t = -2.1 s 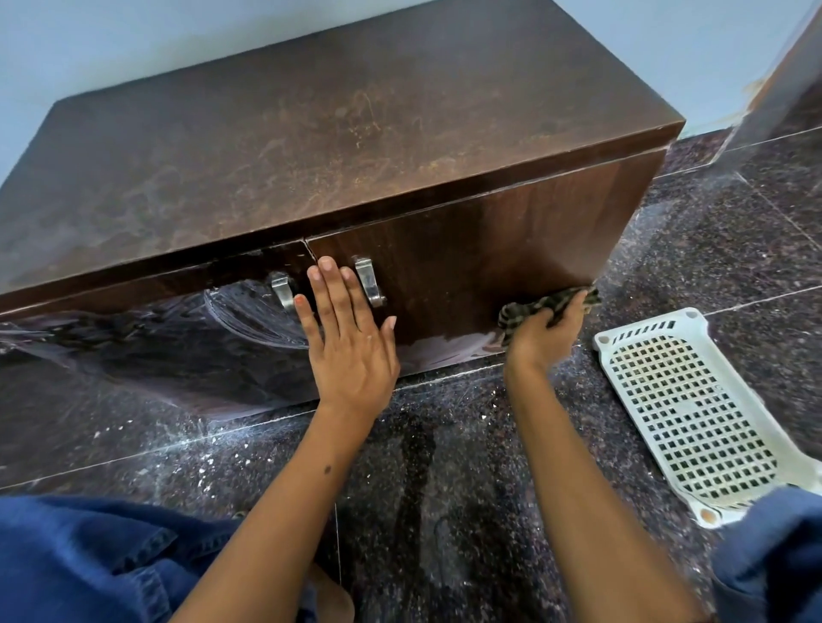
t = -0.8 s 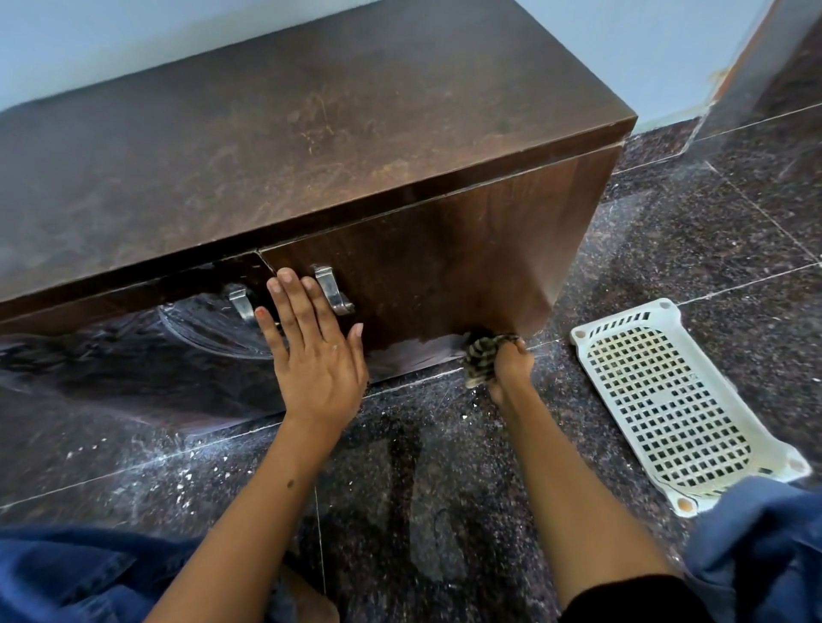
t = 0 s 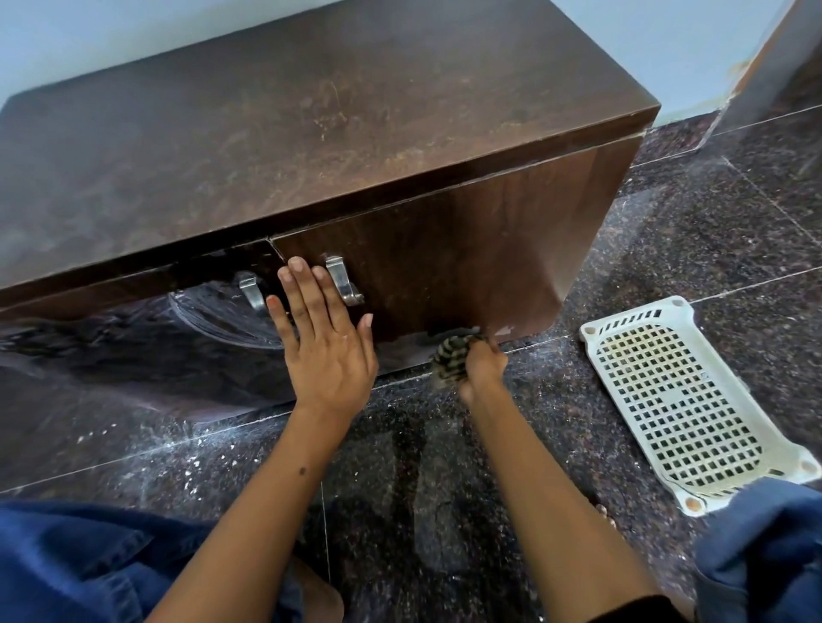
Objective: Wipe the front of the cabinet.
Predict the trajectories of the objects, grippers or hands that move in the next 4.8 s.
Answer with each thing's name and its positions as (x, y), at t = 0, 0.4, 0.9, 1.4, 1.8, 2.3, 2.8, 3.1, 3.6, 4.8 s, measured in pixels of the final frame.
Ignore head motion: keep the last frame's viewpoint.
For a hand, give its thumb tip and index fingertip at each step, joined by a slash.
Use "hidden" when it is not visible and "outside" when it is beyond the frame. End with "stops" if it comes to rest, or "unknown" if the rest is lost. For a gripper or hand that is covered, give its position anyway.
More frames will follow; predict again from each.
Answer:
dark checkered cloth: (455, 355) (451, 353) (436, 358) (408, 365) (398, 362) (404, 377) (401, 374) (357, 377) (356, 374) (366, 394)
left hand: (363, 305)/(303, 262) (362, 307)/(305, 263) (359, 308)/(306, 264) (347, 314)/(305, 264) (333, 321)/(301, 266) (331, 326)/(298, 268) (316, 325)/(282, 266) (297, 316)/(244, 266) (286, 315)/(232, 266) (292, 317)/(239, 268)
right hand: (477, 348)/(470, 342) (470, 348)/(472, 339) (454, 359)/(443, 352) (427, 360)/(430, 344) (411, 360)/(429, 342) (422, 370)/(418, 352) (418, 365)/(406, 352) (377, 367)/(380, 356) (376, 366)/(387, 351) (380, 379)/(359, 378)

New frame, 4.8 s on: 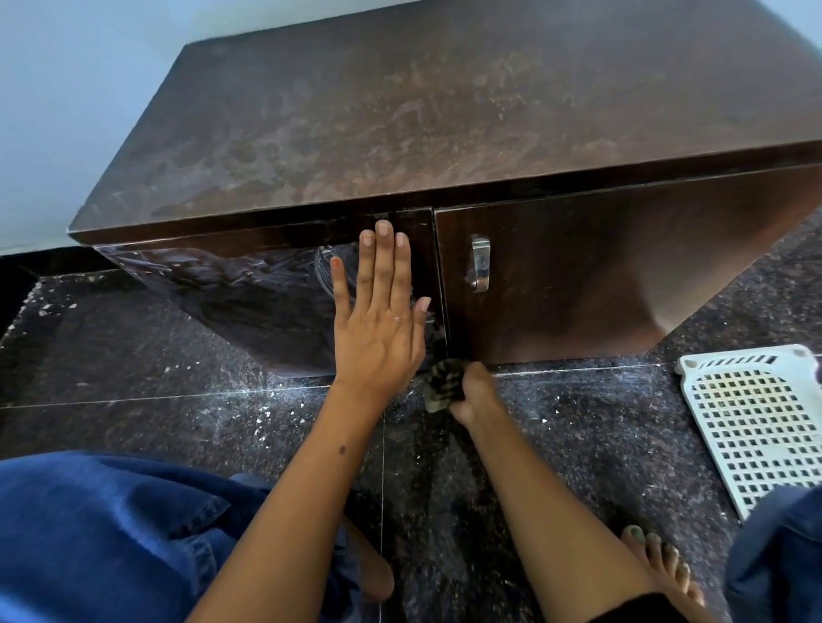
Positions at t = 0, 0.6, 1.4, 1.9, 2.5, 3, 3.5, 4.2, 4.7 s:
dark checkered cloth: (444, 382) (494, 304) (519, 292) (537, 243) (540, 221) (436, 267) (445, 307) (429, 322) (417, 313)
left hand: (419, 292)/(390, 235) (419, 291)/(389, 232) (423, 298)/(390, 237) (421, 304)/(393, 243) (394, 305)/(384, 242) (367, 307)/(353, 248) (352, 303)/(309, 250) (340, 302)/(294, 251) (335, 304)/(290, 252)
right hand: (460, 370)/(439, 365) (437, 314)/(495, 286) (496, 350)/(497, 282) (506, 309)/(514, 228) (479, 265)/(532, 191) (423, 323)/(415, 269) (428, 383)/(420, 308) (425, 394)/(401, 324) (411, 390)/(394, 316)

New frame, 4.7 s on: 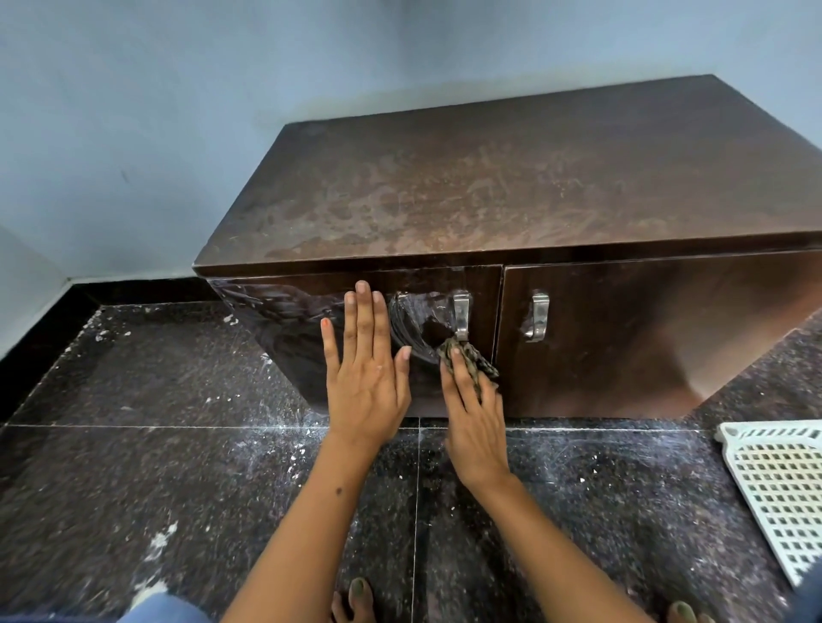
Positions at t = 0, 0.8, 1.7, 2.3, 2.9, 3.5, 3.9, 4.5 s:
dark checkered cloth: (466, 358) (430, 313) (442, 298) (422, 299) (416, 318) (423, 319) (419, 305) (411, 298)
left hand: (403, 342)/(369, 294) (401, 343)/(372, 293) (383, 339)/(353, 287) (380, 338)/(355, 287) (384, 340)/(356, 288) (340, 287)/(297, 236) (320, 274)/(289, 222) (323, 271)/(296, 231)
right hand: (456, 434)/(446, 359) (403, 367)/(419, 312) (411, 327)/(450, 277) (385, 345)/(417, 283) (399, 380)/(392, 325) (419, 369)/(395, 314) (422, 355)/(394, 303) (401, 337)/(376, 292)

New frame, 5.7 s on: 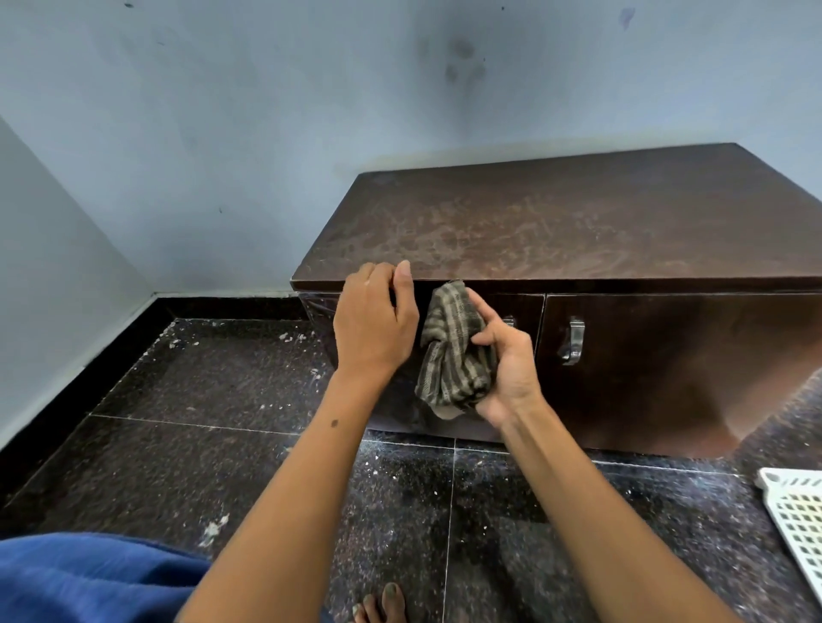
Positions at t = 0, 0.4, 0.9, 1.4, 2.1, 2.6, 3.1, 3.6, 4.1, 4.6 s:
dark checkered cloth: (453, 349) (466, 338) (474, 311) (451, 330) (398, 332) (377, 333) (372, 340) (394, 342) (404, 358) (381, 346)
left hand: (401, 260)/(402, 284) (452, 296)/(448, 301) (402, 260)/(396, 257) (350, 281)/(341, 255) (309, 281)/(307, 261) (289, 273)/(306, 259) (283, 271)/(307, 260) (309, 295)/(295, 267) (278, 291)/(294, 282) (273, 291)/(295, 280)
right hand: (466, 337)/(452, 290) (481, 318)/(468, 295) (474, 315)/(484, 289) (451, 358)/(429, 328) (398, 355)/(374, 331) (364, 352)/(349, 327) (349, 361)/(331, 332) (375, 358)/(359, 339) (391, 375)/(374, 353) (365, 365)/(351, 345)

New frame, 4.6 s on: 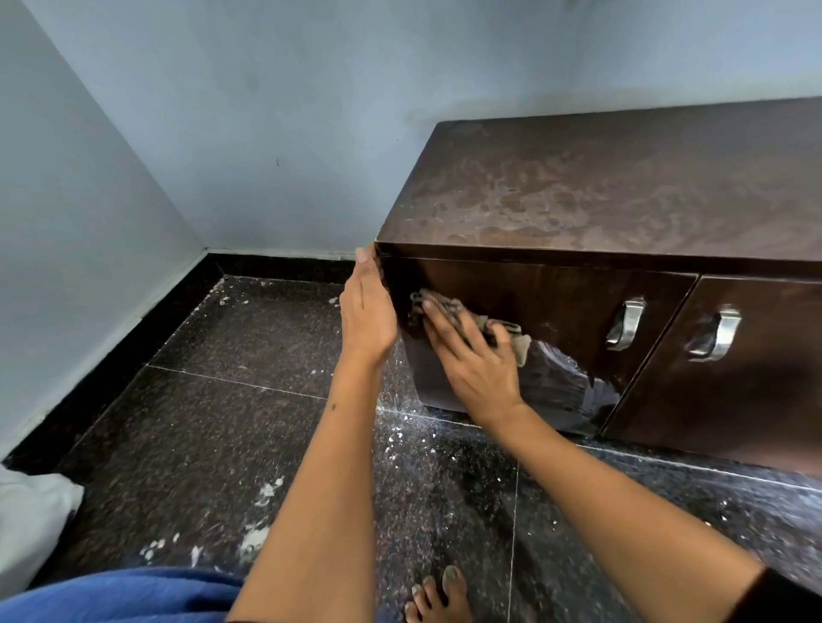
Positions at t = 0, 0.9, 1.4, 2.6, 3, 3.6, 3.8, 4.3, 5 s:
dark checkered cloth: (465, 321) (511, 350) (496, 337) (558, 359) (567, 367) (577, 361) (559, 364) (558, 375) (573, 391)
left hand: (356, 252)/(375, 240) (436, 245)/(419, 208) (438, 233)/(427, 207) (503, 236)/(485, 203) (522, 242)/(503, 204) (555, 251)/(532, 206) (560, 272)/(548, 209) (519, 332)/(476, 286) (535, 327)/(500, 273)
right hand: (447, 341)/(429, 318) (498, 365)/(476, 343) (483, 356)/(463, 327) (551, 375)/(523, 346) (558, 390)/(537, 356) (572, 431)/(581, 360) (518, 397)/(569, 356) (551, 377)/(596, 375) (588, 391)/(583, 373)

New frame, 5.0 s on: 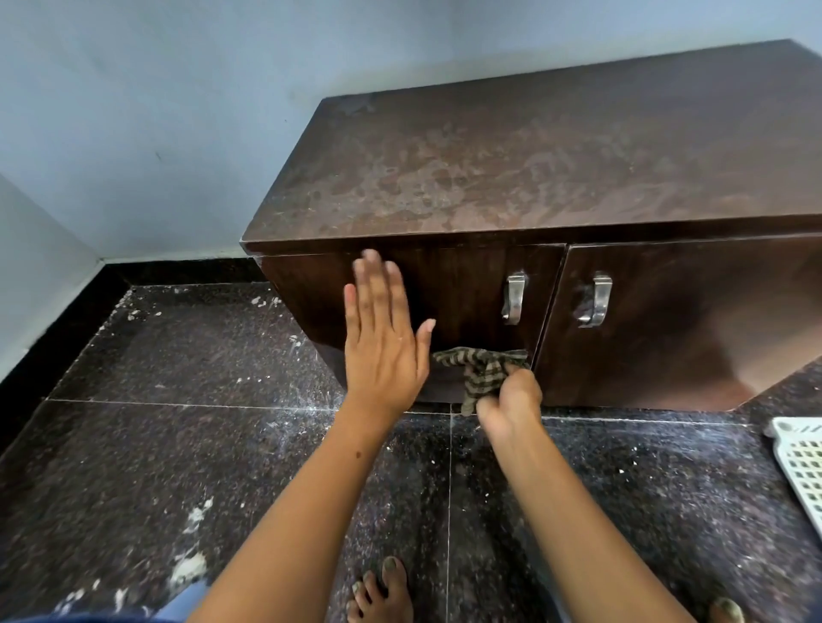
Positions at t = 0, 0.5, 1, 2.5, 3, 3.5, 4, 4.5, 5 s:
dark checkered cloth: (483, 370) (477, 367) (454, 366) (496, 399) (503, 402) (503, 399) (499, 357) (440, 346) (409, 354)
left hand: (428, 315)/(384, 263) (435, 312)/(459, 263) (425, 299)/(457, 260) (405, 300)/(423, 263) (413, 301)/(423, 261) (414, 301)/(422, 260) (382, 317)/(368, 267) (340, 308)/(289, 266) (318, 310)/(273, 267)
right hand: (498, 368)/(490, 352) (492, 367)/(491, 350) (473, 365)/(480, 350) (510, 396)/(498, 386) (518, 403)/(504, 389) (518, 397)/(509, 387) (514, 352)/(540, 352) (432, 368)/(409, 334) (382, 383)/(361, 363)

